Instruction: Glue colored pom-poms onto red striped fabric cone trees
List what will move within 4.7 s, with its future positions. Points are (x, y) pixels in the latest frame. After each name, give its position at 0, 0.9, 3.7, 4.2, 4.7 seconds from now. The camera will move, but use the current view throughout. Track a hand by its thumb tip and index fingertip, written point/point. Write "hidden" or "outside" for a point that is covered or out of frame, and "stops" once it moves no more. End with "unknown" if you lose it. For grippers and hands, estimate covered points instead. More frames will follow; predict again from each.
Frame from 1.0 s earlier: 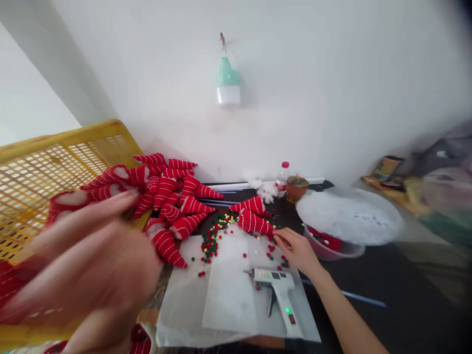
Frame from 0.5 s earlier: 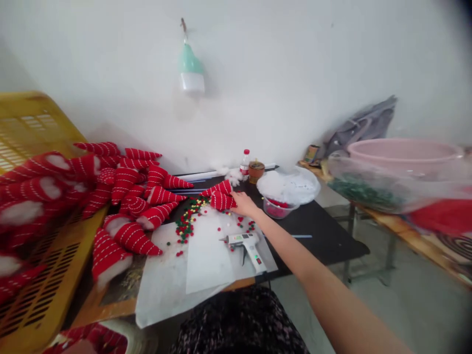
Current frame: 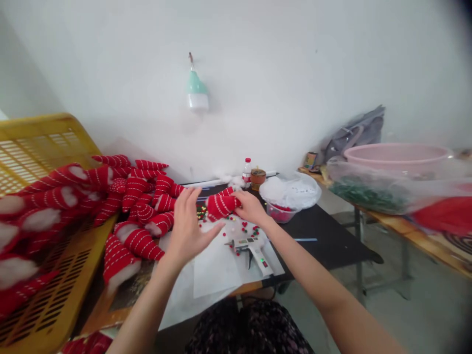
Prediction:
red striped fabric cone: (221, 205) (186, 206) (197, 213) (197, 214) hidden
tuft of white stuffing: hidden (221, 188) (232, 185) (230, 185) hidden
left hand: (212, 215)/(200, 195) (195, 209)/(190, 207) (196, 215)/(196, 214) (196, 214)/(197, 216) unknown
right hand: (236, 207)/(229, 197) (221, 189)/(216, 190) (230, 184)/(233, 181) (229, 181)/(231, 179) (222, 161)/(217, 161)

